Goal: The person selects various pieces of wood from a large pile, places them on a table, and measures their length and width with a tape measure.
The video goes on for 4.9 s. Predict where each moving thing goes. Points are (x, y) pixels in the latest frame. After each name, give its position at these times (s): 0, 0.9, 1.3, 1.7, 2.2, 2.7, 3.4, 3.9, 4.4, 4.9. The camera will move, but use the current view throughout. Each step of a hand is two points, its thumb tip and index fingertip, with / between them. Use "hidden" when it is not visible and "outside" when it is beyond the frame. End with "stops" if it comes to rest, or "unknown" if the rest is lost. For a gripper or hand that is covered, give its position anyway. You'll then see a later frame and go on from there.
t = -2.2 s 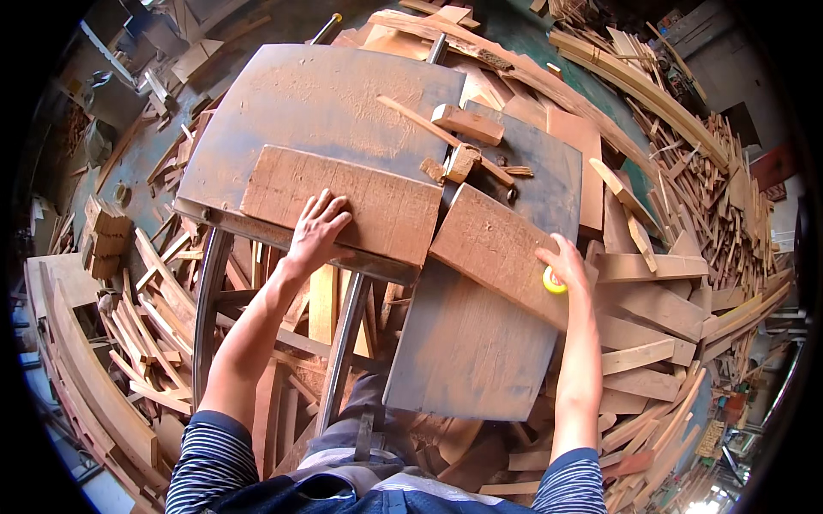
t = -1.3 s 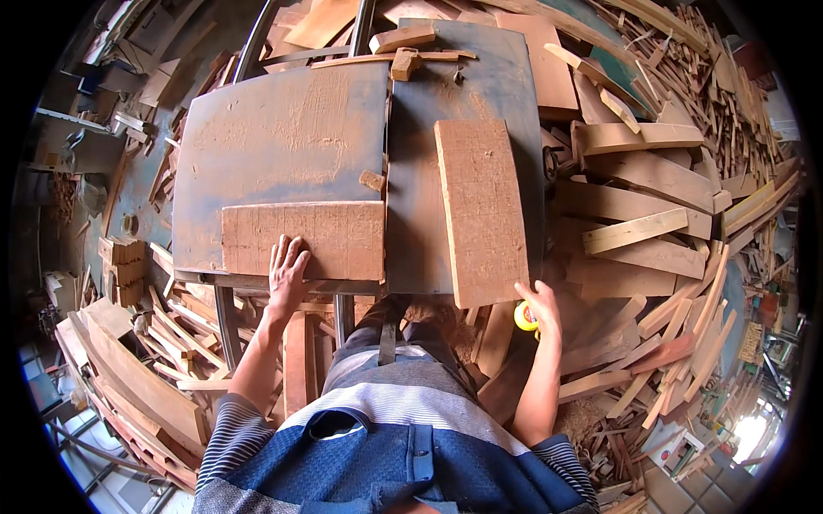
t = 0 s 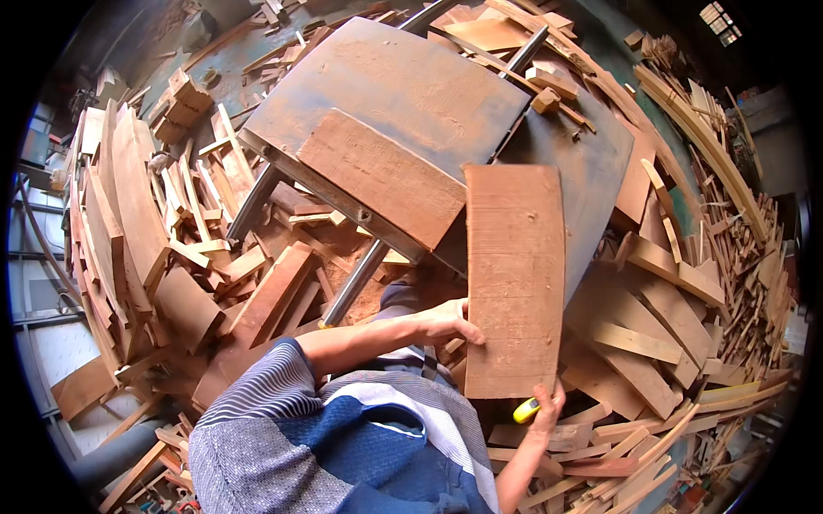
wide reddish-brown board: (514, 280) (373, 176) (387, 175) (405, 189) (460, 288) (451, 450) (342, 495) (289, 486) (309, 491) (309, 491)
wide reddish-brown board: (382, 176) (382, 176) (397, 162) (402, 153) (485, 217) (486, 424) (338, 481) (271, 471) (319, 473) hidden
yellow tape measure: (526, 410) (453, 276) (439, 265) (431, 264) (441, 376) (354, 465) (269, 412) (257, 397) (249, 395) (382, 450)
left hand: (482, 337)/(498, 310) (294, 134)/(284, 136) (282, 153)/(312, 134) (325, 131)/(323, 138) (415, 143)/(409, 132) (544, 370)/(554, 347) (396, 507)/(414, 499) (316, 499)/(331, 493) (338, 483)/(351, 494) (424, 451)/(427, 439)
right hand: (538, 385)/(544, 365) (453, 236)/(455, 249) (436, 228)/(437, 256) (433, 232)/(439, 251) (463, 351)/(453, 361) (386, 474)/(395, 463) (281, 432)/(284, 424) (255, 416)/(257, 408) (248, 414)/(245, 405) (407, 456)/(416, 450)

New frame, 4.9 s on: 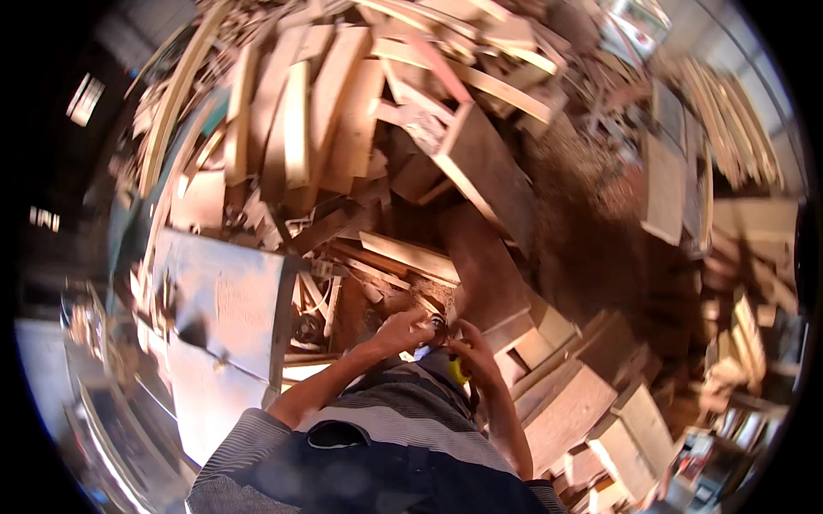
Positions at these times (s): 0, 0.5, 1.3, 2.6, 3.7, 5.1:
yellow tape measure: (458, 370) (380, 355) (436, 356) hidden (487, 350) hidden
long pale wooden beam: (297, 123) (297, 123) (297, 123) (297, 123) (297, 123) (275, 118)
left hand: (431, 333)/(428, 328) (360, 338)/(368, 328) (266, 264)/(270, 263) (312, 283)/(313, 288) (322, 250)/(311, 236) (288, 147)/(298, 139)
right hand: (451, 344)/(456, 326) (345, 336)/(353, 315) (418, 332)/(417, 339) (461, 367)/(467, 369) (479, 331)/(478, 337) (465, 363)/(467, 372)

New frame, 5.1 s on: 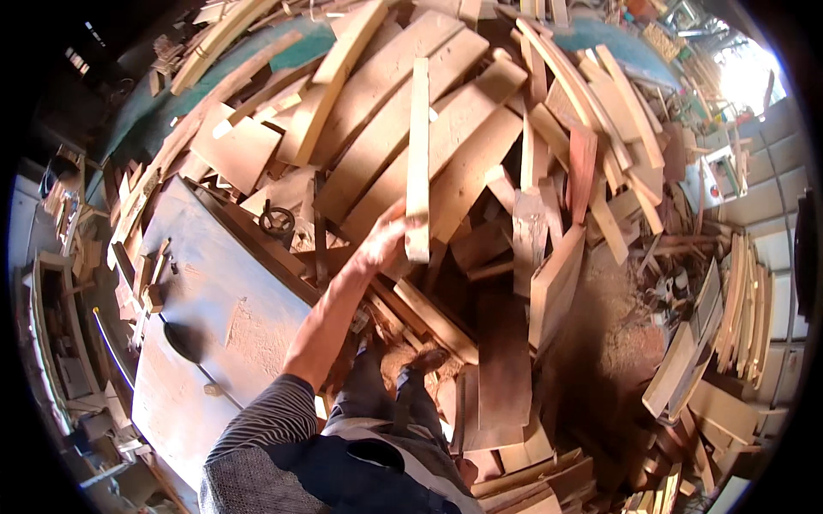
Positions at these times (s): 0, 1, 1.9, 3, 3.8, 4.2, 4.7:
long pale wooden beam: (418, 161) (348, 316) (314, 373) (341, 374) (340, 374) (336, 379) (318, 412)
left hand: (422, 222)/(429, 203) (294, 313)/(327, 295) (301, 424)/(304, 396) (329, 410)/(336, 385) (328, 404)/(335, 389) (324, 408)/(327, 395) (301, 449)/(293, 420)
right hand: (459, 456)/(455, 460) (487, 423)/(484, 424) (467, 437)/(463, 432) (477, 442)/(476, 446) (485, 447)/(482, 448) (477, 449)/(473, 453) (478, 439)/(472, 443)

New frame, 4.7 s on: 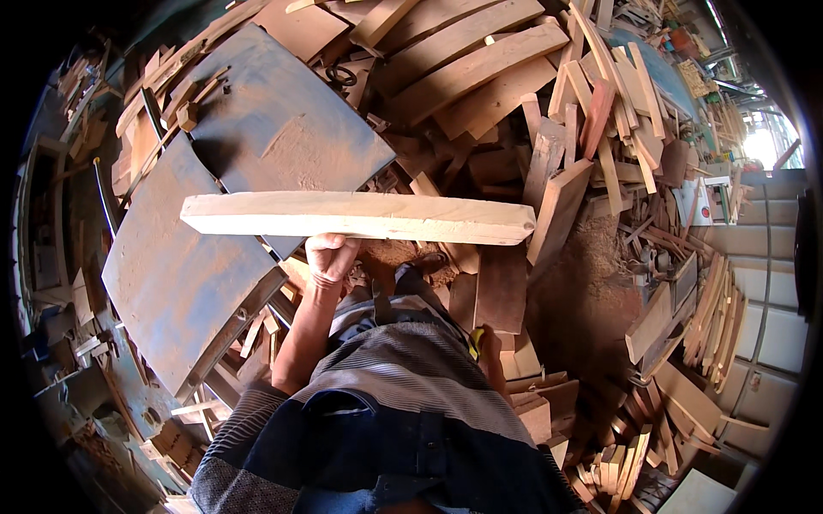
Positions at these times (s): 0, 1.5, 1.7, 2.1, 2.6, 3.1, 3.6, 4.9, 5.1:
yellow tape measure: (476, 343) (413, 306) (412, 304) (409, 301) (406, 297) (359, 230) (355, 219) (311, 317) (307, 329)
long pale wooden beam: (358, 217) (301, 317) (302, 321) (301, 324) (285, 314) (261, 271) (263, 267) (267, 284) (267, 284)
left hand: (335, 245)/(338, 208) (213, 335)/(215, 308) (214, 332)/(215, 317) (218, 334)/(222, 327) (229, 334)/(228, 311) (260, 299)/(266, 299) (263, 299)/(232, 274) (264, 309)/(249, 300) (285, 314)/(295, 311)
right hand: (482, 323)/(475, 327) (403, 282)/(413, 221) (402, 282)/(413, 222) (403, 275)/(410, 228) (392, 269)/(401, 217) (330, 208)/(339, 211) (329, 199)/(339, 207) (277, 293)/(290, 280) (271, 309)/(282, 284)

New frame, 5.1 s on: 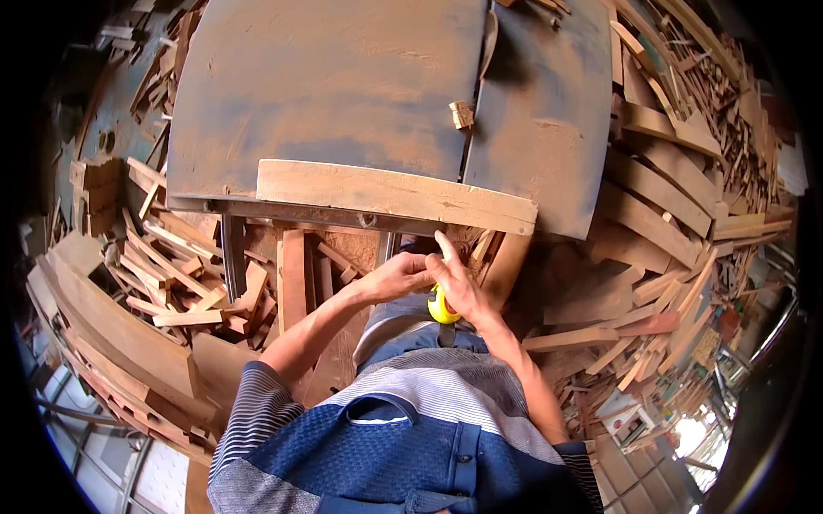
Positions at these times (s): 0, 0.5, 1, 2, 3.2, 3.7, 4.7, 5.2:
yellow tape measure: (442, 305) (489, 301) (531, 239) (528, 238) (513, 237) (508, 239) (491, 345) (493, 356)
long pale wooden beam: (396, 193) (396, 193) (396, 193) (396, 193) (385, 189) (382, 186) (391, 144) (406, 56)
sliding metal saw table: (324, 93) (324, 93) (324, 93) (324, 93) (324, 93) (324, 93) (340, 52) outside
left hand: (441, 276)/(441, 275) (362, 213)/(362, 208) (255, 160)/(252, 165) (255, 163)/(247, 162) (245, 161)/(238, 164) (237, 163)/(231, 162) (389, 168)/(387, 122) (405, 75)/(403, 31)
right hand: (433, 258)/(442, 232) (471, 272)/(464, 267) (532, 211)/(535, 215) (531, 213)/(531, 215) (520, 209)/(521, 212) (512, 215)/(512, 215) (493, 336)/(492, 343) (494, 349)/(494, 355)

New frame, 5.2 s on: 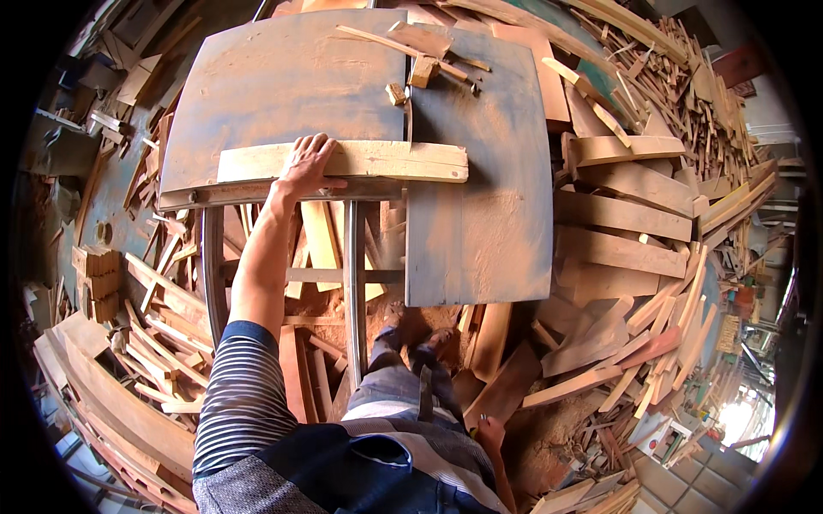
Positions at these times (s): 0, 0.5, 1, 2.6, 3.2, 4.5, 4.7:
yellow tape measure: (481, 423) (483, 434) (506, 255) (398, 337) hidden (479, 410) (515, 427)
long pale wooden beam: (343, 161) (337, 130) (313, 213) (311, 241) (310, 255) (534, 324) (572, 365)
short pale wood offcut: hidden (440, 141) (440, 141) (104, 125) hidden hidden hidden
sliding metal saw table: (291, 98) (296, 75) (288, 131) (276, 166) stops
left hand: (342, 182)/(334, 140) (340, 154)/(337, 114) (339, 235)/(328, 187) (346, 265)/(331, 224) (340, 278)/(324, 227) (528, 365)/(518, 329) (561, 414)/(560, 386)
right hand: (481, 417)/(483, 423) (490, 412)/(492, 419) (491, 229)/(505, 207) (353, 299)/(366, 226) (477, 400)/(479, 399) (490, 386)/(497, 365) (526, 412)/(539, 392)

